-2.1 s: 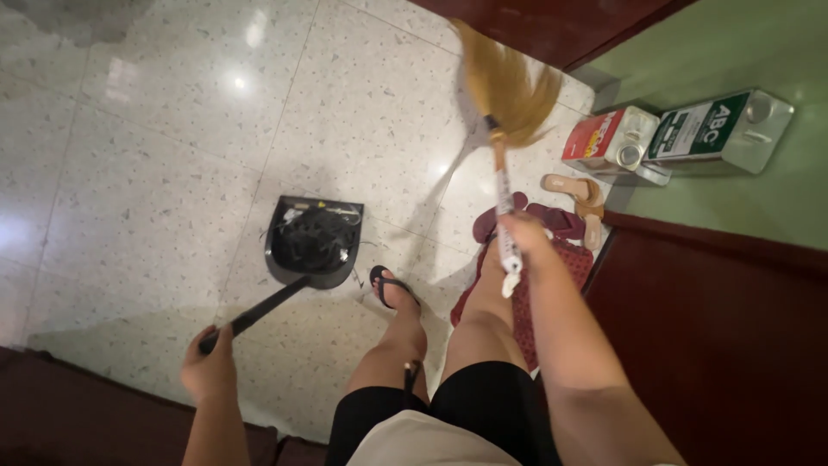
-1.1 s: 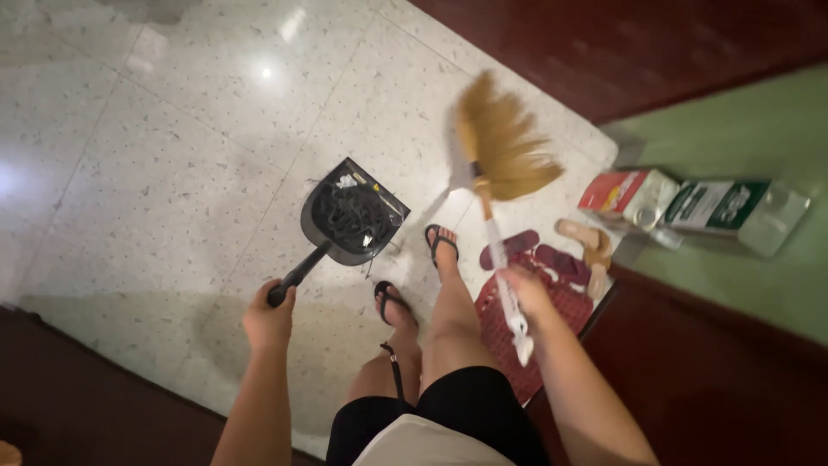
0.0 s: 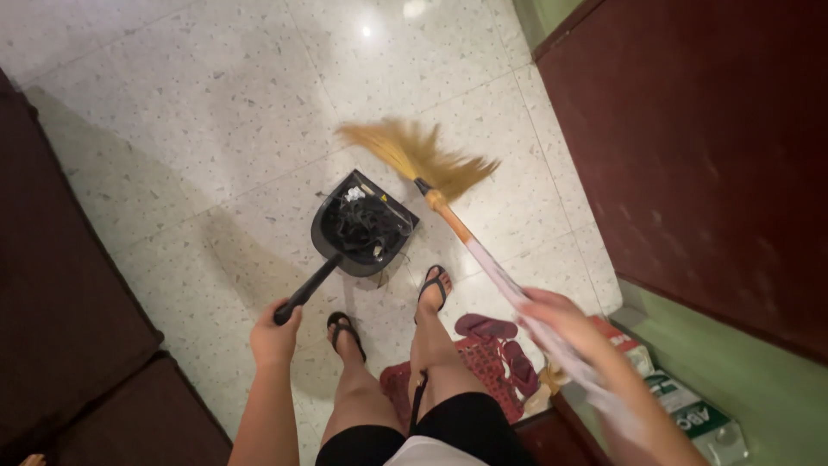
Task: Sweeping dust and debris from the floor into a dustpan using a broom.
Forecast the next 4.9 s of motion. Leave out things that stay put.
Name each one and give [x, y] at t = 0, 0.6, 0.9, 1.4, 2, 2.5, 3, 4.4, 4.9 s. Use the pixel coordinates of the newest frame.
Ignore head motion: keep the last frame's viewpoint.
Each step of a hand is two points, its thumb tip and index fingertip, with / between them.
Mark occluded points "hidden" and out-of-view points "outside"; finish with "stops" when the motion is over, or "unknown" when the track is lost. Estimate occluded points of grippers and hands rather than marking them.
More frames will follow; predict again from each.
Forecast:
straw broom with white-wrapped handle: [450, 217] [533, 269] [403, 290] [526, 328] [476, 315] [523, 305] [433, 232] [291, 352] [443, 293]
black long-handled dustpan: [362, 230] [317, 274] [298, 283] [310, 289] [362, 280] [357, 279] [279, 287] [234, 311] [231, 308]
left hand: [299, 308]/[286, 302] [248, 331]/[244, 319] [232, 337]/[225, 324] [242, 342]/[237, 326] [298, 323]/[292, 306] [284, 332]/[276, 317] [211, 359]/[203, 351] [163, 370]/[158, 358] [147, 395]/[141, 384]
right hand: [521, 310]/[518, 297] [523, 343]/[518, 340] [418, 369]/[416, 370] outside/[539, 462] [480, 405]/[475, 395] [548, 465]/[550, 431] [444, 288]/[438, 293] [355, 464]/[355, 440] [459, 416]/[464, 395]

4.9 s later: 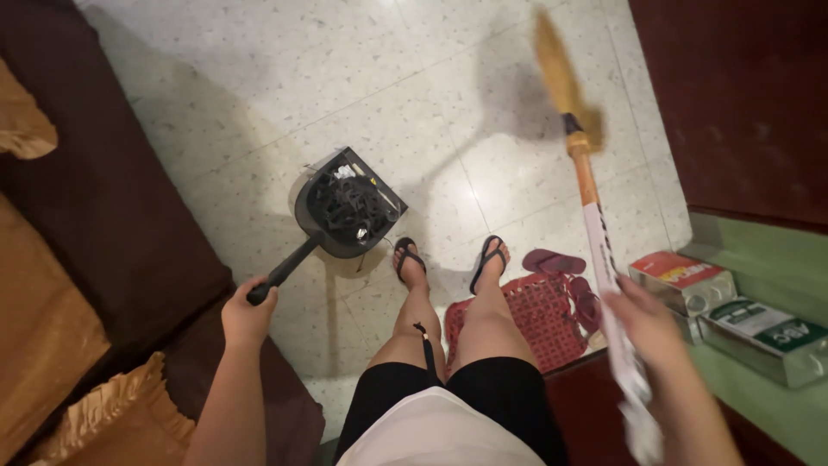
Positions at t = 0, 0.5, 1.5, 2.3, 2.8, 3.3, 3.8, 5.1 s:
straw broom with white-wrapped handle: [585, 179] [424, 216] [341, 180] [521, 112] [437, 245] [381, 305] [327, 282] outside
black long-handled dustpan: [345, 210] [327, 225] [291, 267] [321, 297] [363, 344] [360, 362] [366, 420] [372, 458]
left hand: [274, 290]/[264, 281] [261, 302]/[252, 294] [270, 360]/[262, 358] [318, 402]/[304, 401] [371, 426]/[358, 426] [385, 435]/[372, 435] outside outside
right hand: [609, 297]/[604, 282] [489, 295]/[480, 297] [403, 230]/[405, 234] [595, 162]/[594, 174] [500, 285]/[504, 287] [512, 358]/[509, 307] [388, 308]/[391, 290] outside

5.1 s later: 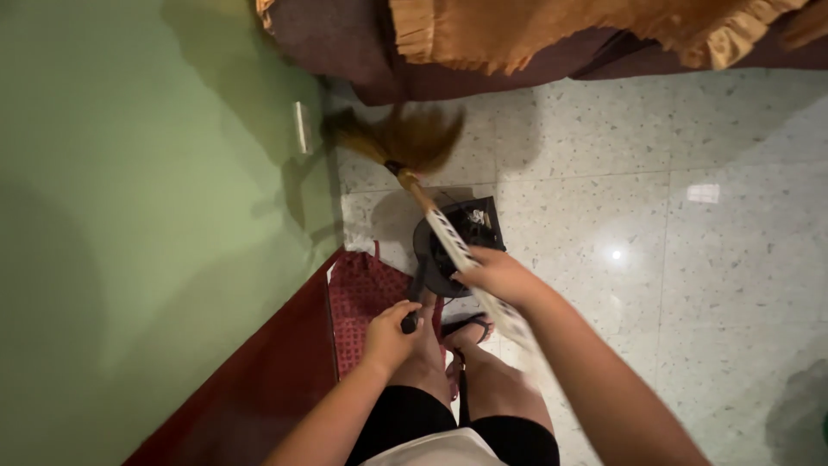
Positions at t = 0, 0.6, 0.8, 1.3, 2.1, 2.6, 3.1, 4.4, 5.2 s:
straw broom with white-wrapped handle: [423, 198] [348, 138] [357, 136] [421, 208] [513, 221] [438, 205] [602, 212] [432, 301] [490, 274]
black long-handled dustpan: [455, 249] [412, 237] [398, 246] [440, 246] [459, 266] [470, 265] [504, 279] [486, 326] [477, 328]
left hand: [422, 319]/[416, 303] [396, 333]/[390, 317] [390, 330]/[382, 315] [420, 336]/[417, 319] [441, 346]/[439, 330] [448, 345]/[447, 328] [474, 346]/[472, 329] [481, 397]/[472, 382] [477, 397]/[469, 382]
right hand: [462, 280]/[458, 256] [362, 187]/[364, 177] [375, 181]/[379, 178] [491, 310]/[492, 269] [626, 347]/[610, 300] [530, 262]/[508, 245] [675, 320]/[678, 284] [545, 349]/[523, 322] [607, 373]/[602, 330]

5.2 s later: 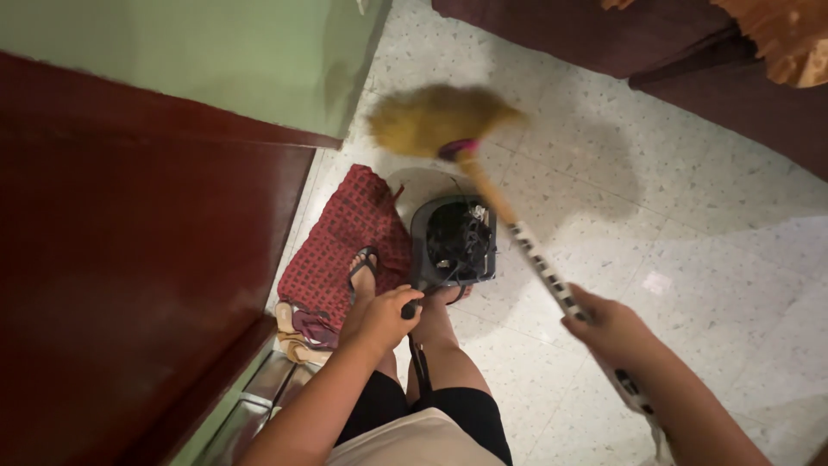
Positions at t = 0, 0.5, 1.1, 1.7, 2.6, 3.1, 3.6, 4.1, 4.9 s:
straw broom with white-wrapped handle: [492, 194] [402, 184] [625, 245] [715, 415] [714, 383] [705, 296] [652, 341] [613, 365] [544, 369]
black long-handled dustpan: [452, 245] [453, 236] [501, 239] [598, 227] [609, 187] [622, 193] [622, 189] [630, 166] [626, 214]
left hand: [421, 309]/[420, 292] [420, 309]/[418, 293] [443, 297]/[441, 282] [522, 222]/[520, 206] [564, 151]/[562, 137] [569, 166]/[564, 151] [573, 156]/[568, 139] [595, 100]/[595, 85] [616, 141]/[619, 133]
right hand: [563, 324]/[572, 290] [453, 243]/[452, 234] [621, 326]/[628, 318] outside/[642, 460] outside/[628, 459] [643, 325]/[636, 325] [602, 463]/[589, 447] [553, 372]/[544, 366] [425, 408]/[422, 399]

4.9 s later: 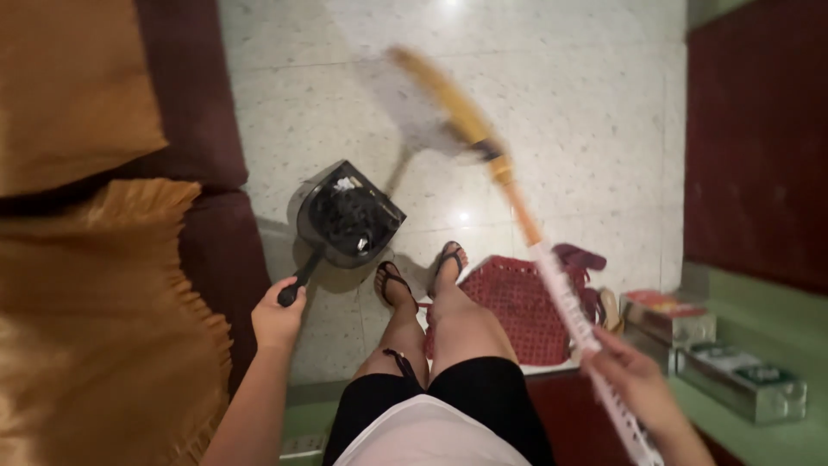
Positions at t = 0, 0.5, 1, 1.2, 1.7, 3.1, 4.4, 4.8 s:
straw broom with white-wrapped handle: [520, 210] [572, 221] [580, 249] [681, 252] [684, 260] [635, 228] [707, 238] [660, 228]
black long-handled dustpan: [348, 220] [416, 211] [469, 207] [511, 201] [593, 193] [572, 185] [597, 196] [528, 186]
left hand: [302, 288]/[294, 281] [368, 255]/[361, 242] [416, 243]/[408, 229] [454, 236]/[445, 223] [542, 222]/[538, 208] [522, 215]/[513, 204] [538, 220]/[532, 207] [461, 220]/[454, 207]
right hand: [596, 356]/[591, 333] [568, 279]/[559, 286] [641, 371]/[619, 354] [712, 398]/[699, 379] [667, 301]/[657, 306] [683, 334]/[662, 319] [716, 366]/[707, 347] [640, 292]/[633, 291]

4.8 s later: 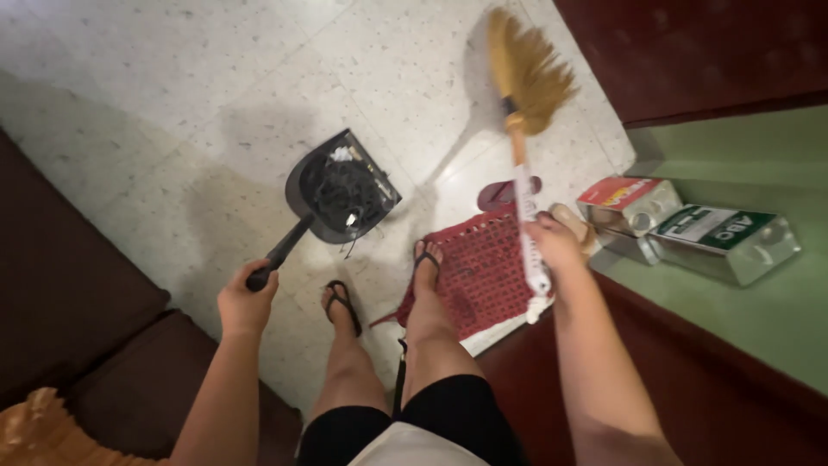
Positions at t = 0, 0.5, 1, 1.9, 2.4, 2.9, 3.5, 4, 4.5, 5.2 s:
straw broom with white-wrapped handle: [519, 145] [357, 258] [403, 254] [382, 201] [256, 264] [330, 147] [308, 30] [250, 59] outside [77, 112]
black long-handled dustpan: [339, 193] [272, 231] [239, 259] [222, 274] [191, 287] [193, 252] [207, 170] [200, 153] [98, 144] [40, 175]
left hand: [276, 274]/[265, 264] [216, 292]/[208, 284] [176, 325]/[169, 311] [168, 359]/[160, 349] [151, 368]/[145, 364] [157, 331]/[150, 327] [198, 257]/[190, 259] [179, 231]/[170, 233] [95, 242]/[89, 244] [34, 247]/[29, 249]
right hand: [527, 226]/[525, 225] [418, 374]/[421, 352] [407, 329]/[404, 335] [420, 303]/[420, 302] [315, 321]/[321, 329] [448, 275]/[452, 279] [358, 93]/[363, 95] [377, 125]/[396, 105] [219, 15]/[231, 17] [141, 159]/[191, 139]

